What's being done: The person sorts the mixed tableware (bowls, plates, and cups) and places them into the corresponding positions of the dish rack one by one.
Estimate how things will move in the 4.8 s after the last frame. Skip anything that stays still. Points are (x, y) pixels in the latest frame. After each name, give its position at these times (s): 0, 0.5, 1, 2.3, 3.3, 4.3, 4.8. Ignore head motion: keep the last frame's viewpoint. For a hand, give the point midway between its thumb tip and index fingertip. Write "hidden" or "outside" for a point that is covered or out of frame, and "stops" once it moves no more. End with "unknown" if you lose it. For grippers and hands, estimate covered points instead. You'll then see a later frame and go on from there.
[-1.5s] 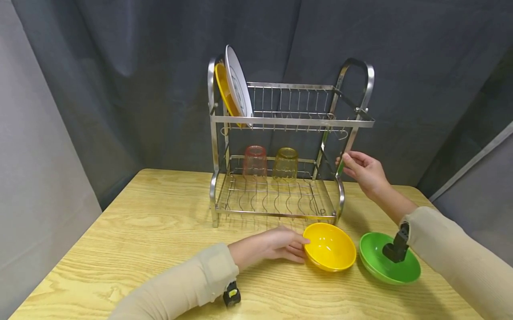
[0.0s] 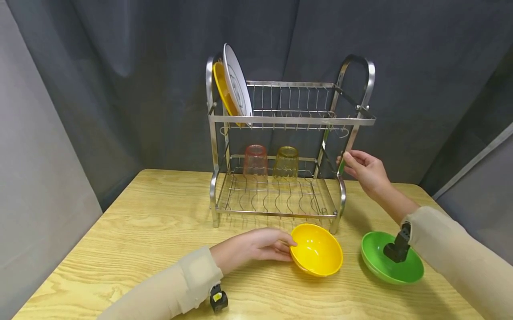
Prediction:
yellow bowl: (317, 250) (317, 260) (317, 259) (303, 244) (277, 199) (253, 187) (247, 184)
left hand: (302, 240) (298, 247) (298, 244) (290, 225) (265, 189) (256, 175) (255, 171)

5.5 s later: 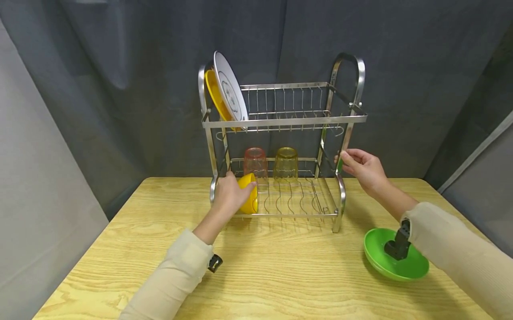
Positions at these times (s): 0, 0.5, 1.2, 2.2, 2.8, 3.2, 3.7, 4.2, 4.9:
green bowl: (396, 254) (396, 254) (396, 254) (396, 254) (395, 256) (379, 257) (359, 260) stops
left hand: (251, 177) (251, 181) (250, 182) (253, 195) (256, 203) (260, 214) (271, 227) (288, 246) (309, 249)
right hand: (346, 154) (345, 154) (347, 154) (371, 201) (382, 229) (377, 230) (361, 233) (356, 224) (358, 203)

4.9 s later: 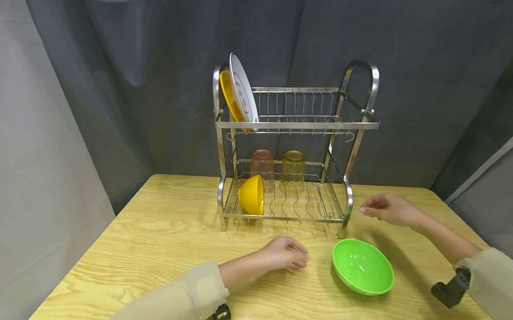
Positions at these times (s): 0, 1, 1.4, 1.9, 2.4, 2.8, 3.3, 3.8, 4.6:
green bowl: (363, 267) (363, 267) (363, 267) (364, 267) (354, 262) (338, 250) (326, 243) (317, 240) (311, 234)
left hand: (314, 253) (338, 254) (343, 255) (345, 256) (335, 251) (322, 241) (311, 233) (303, 226) (304, 219)
right hand: (365, 209) (359, 182) (361, 167) (355, 159) stops

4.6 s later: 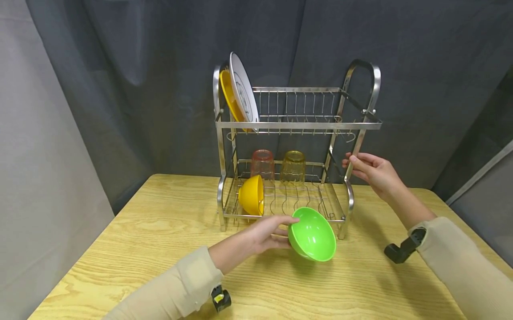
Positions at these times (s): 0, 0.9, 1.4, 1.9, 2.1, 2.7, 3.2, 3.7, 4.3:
green bowl: (312, 235) (313, 232) (309, 226) (311, 222) (311, 217) (305, 199) (293, 195) (283, 190) (278, 192)
left hand: (305, 220) (306, 217) (304, 210) (306, 205) (305, 201) (300, 184) (293, 179) (290, 179) (293, 183)

